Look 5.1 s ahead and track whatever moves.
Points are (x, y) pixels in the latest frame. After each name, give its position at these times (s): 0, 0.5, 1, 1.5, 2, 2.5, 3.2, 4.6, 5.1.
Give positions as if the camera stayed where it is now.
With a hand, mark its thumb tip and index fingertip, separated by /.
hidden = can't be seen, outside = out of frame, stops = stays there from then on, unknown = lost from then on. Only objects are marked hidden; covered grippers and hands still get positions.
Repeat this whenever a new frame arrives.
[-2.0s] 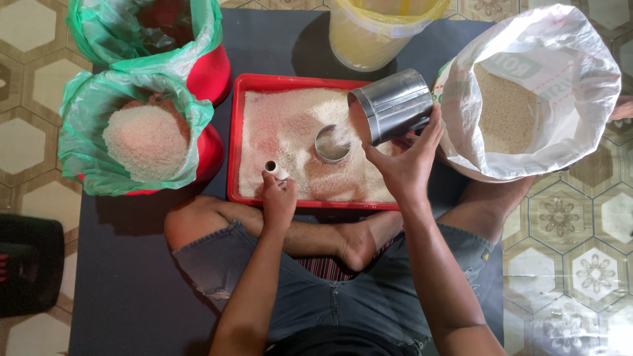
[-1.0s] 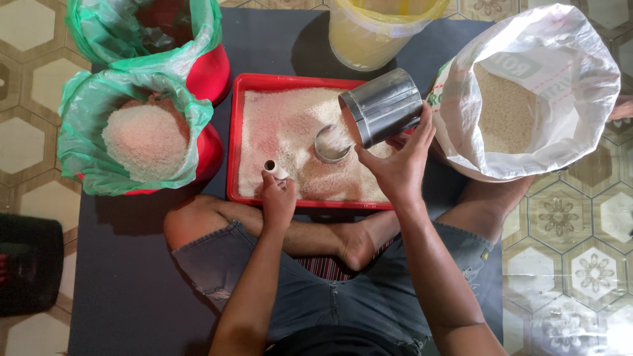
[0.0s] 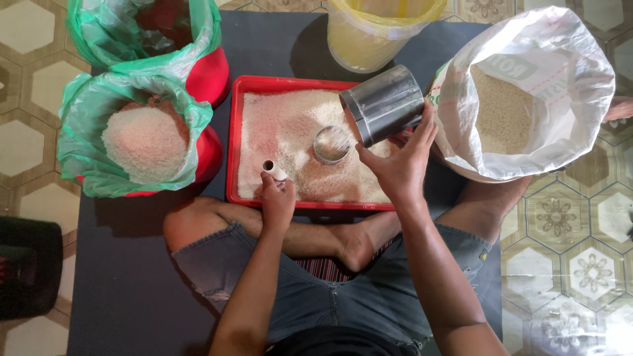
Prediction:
large steel cup: (383, 105) (379, 105) (382, 105) (381, 104) (381, 103) (380, 103) (378, 100) (399, 170) (396, 170)
short white pipe: (273, 171) (273, 171) (273, 171) (274, 171) (274, 171) (274, 171) (274, 172) (307, 132) (315, 134)
left hand: (289, 180)/(275, 174) (289, 179)/(275, 173) (289, 179)/(275, 173) (290, 180)/(275, 174) (289, 180)/(274, 174) (289, 181)/(274, 174) (289, 181)/(275, 175) (305, 160)/(296, 148) (309, 160)/(300, 149)
right hand: (358, 148)/(432, 98) (356, 150)/(426, 98) (357, 150)/(431, 97) (356, 149)/(429, 96) (357, 149)/(431, 95) (358, 148)/(430, 94) (358, 149)/(428, 95) (404, 187)/(397, 190) (401, 185)/(394, 190)

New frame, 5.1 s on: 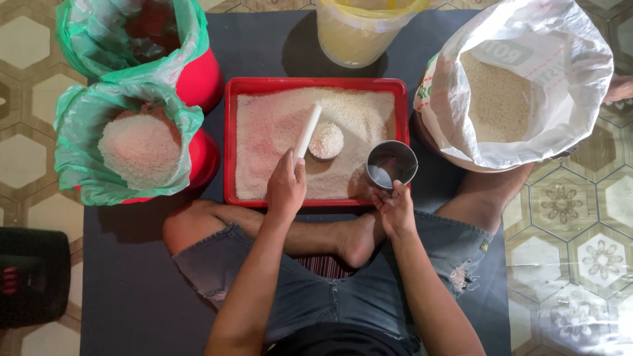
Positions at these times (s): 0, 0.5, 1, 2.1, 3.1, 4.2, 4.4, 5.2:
small steel cup: (325, 141) (325, 141) (325, 141) (325, 141) (325, 141) (201, 124) (148, 132) (141, 131)
short white pipe: (308, 133) (337, 147) (308, 129) (309, 136) (336, 194) stops
left hand: (303, 160)/(294, 149) (333, 175)/(323, 168) (301, 155)/(294, 146) (299, 160)/(292, 150) (323, 199)/(314, 175) (221, 124)/(164, 120) (140, 128)/(110, 124) (108, 123)/(120, 117)

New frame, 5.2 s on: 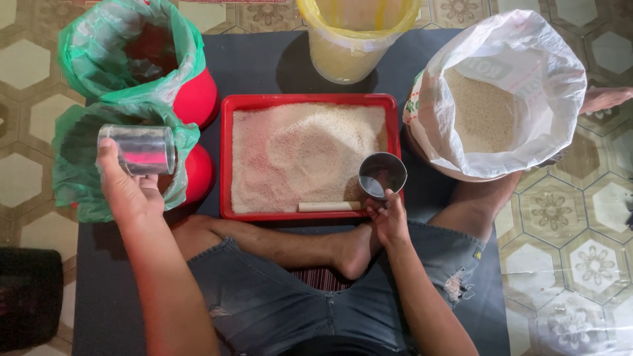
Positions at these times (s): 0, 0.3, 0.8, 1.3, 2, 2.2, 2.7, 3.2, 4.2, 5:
large steel cup: (382, 175) (382, 175) (382, 175) (381, 175) (382, 175) (382, 175) (382, 175) (383, 176) (353, 170) (380, 143)
small steel cup: (137, 149) (131, 147) (105, 144) (89, 141) (89, 144) (92, 144) (113, 144) (235, 159) (305, 171) (270, 163)
left hand: (105, 142)/(117, 136) (91, 142)/(112, 134) (53, 139)/(84, 128) (30, 135)/(64, 130) (31, 135)/(64, 125) (38, 136)/(66, 127) (65, 140)/(90, 129) (215, 139)/(222, 143) (320, 187)/(286, 161) (288, 176)/(249, 159)
right hand: (388, 191)/(385, 190) (388, 190)/(382, 189) (388, 191)/(384, 189) (388, 191)/(384, 186) (389, 190)/(382, 187) (389, 190)/(381, 188) (388, 191)/(381, 188) (376, 190)/(410, 186) (330, 195)/(375, 164) (359, 164)/(405, 146)

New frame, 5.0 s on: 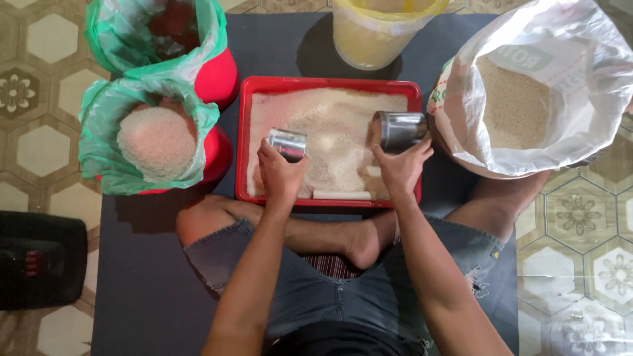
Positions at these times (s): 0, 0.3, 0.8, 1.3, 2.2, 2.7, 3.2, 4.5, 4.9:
large steel cup: (401, 131) (365, 135) (382, 131) (397, 118) (390, 115) (390, 113) (388, 109) (390, 105) (389, 101)
small steel cup: (287, 144) (322, 143) (316, 144) (340, 135) (333, 140) stops
short white pipe: (340, 195) (340, 195) (340, 195) (340, 195) (340, 195) (340, 195) (340, 195) (332, 181) (328, 179)
left hand: (304, 159)/(266, 140) (342, 157)/(307, 142) (331, 155)/(303, 137) (346, 155)/(351, 149) (322, 201)/(319, 185) (327, 209)/(323, 189) (327, 209)/(323, 189) (310, 192)/(313, 177) (307, 190)/(310, 175)
right hand: (377, 151)/(426, 135) (345, 163)/(391, 128) (387, 139)/(392, 141) (386, 135)/(429, 122) (371, 145)/(433, 116) (370, 148)/(432, 113) (366, 145)/(431, 107) (369, 148)/(433, 99) (368, 146)/(434, 95)

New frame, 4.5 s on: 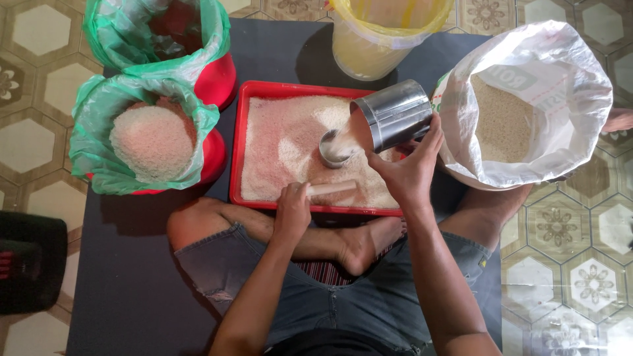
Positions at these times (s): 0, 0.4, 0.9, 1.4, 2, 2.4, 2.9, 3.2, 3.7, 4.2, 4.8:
large steel cup: (393, 116) (392, 112) (393, 108) (392, 105) (392, 106) (393, 107) (392, 105) (388, 105) (384, 103) (398, 110) (413, 174)
short white pipe: (328, 188) (326, 186) (327, 189) (326, 189) (327, 189) (327, 189) (327, 189) (327, 189) (327, 189) (332, 188) (323, 131)
left hand: (306, 198)/(309, 184) (304, 196)/(307, 182) (305, 200)/(309, 186) (306, 201)/(313, 186) (307, 200)/(313, 186) (306, 201)/(312, 186) (306, 201)/(312, 186) (307, 201)/(313, 186) (307, 201)/(313, 187) (311, 201)/(317, 186) (309, 157)/(305, 137)
right hand: (371, 157)/(434, 112) (370, 155)/(435, 108) (368, 151)/(434, 104) (366, 149)/(435, 101) (367, 150)/(437, 103) (368, 152)/(436, 103) (367, 151)/(436, 99) (366, 151)/(434, 99) (366, 150)/(429, 93) (383, 147)/(442, 116) (387, 196)/(443, 182)

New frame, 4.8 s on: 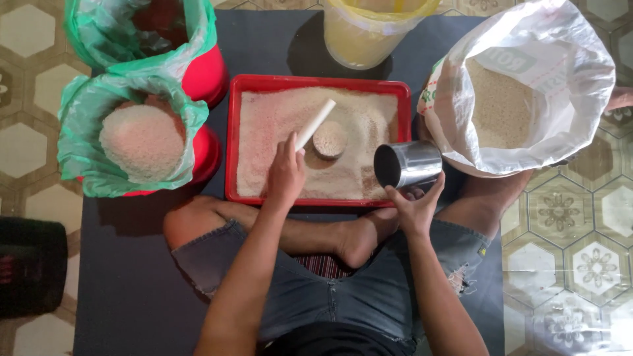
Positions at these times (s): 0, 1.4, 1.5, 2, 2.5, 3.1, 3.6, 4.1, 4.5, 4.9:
small steel cup: (329, 140) (329, 140) (329, 140) (329, 140) (329, 140) (332, 140) (298, 134) (149, 112) (157, 122) (154, 122)
short white pipe: (314, 125) (315, 123) (317, 124) (335, 142) (340, 184) (334, 194) stops
left hand: (301, 152)/(296, 131) (302, 150)/(298, 128) (301, 149)/(300, 128) (313, 161)/(316, 139) (318, 196)/(325, 181) (350, 156)/(316, 121) (319, 147)/(279, 114) (158, 107)/(97, 99) (141, 112)/(131, 102) (132, 111)/(128, 106)
right hand: (382, 188)/(439, 171) (403, 176)/(430, 170) (402, 176)/(429, 170) (401, 176)/(429, 170) (399, 176)/(427, 169) (398, 176)/(428, 170) (397, 175)/(425, 167) (398, 177)/(421, 166) stops

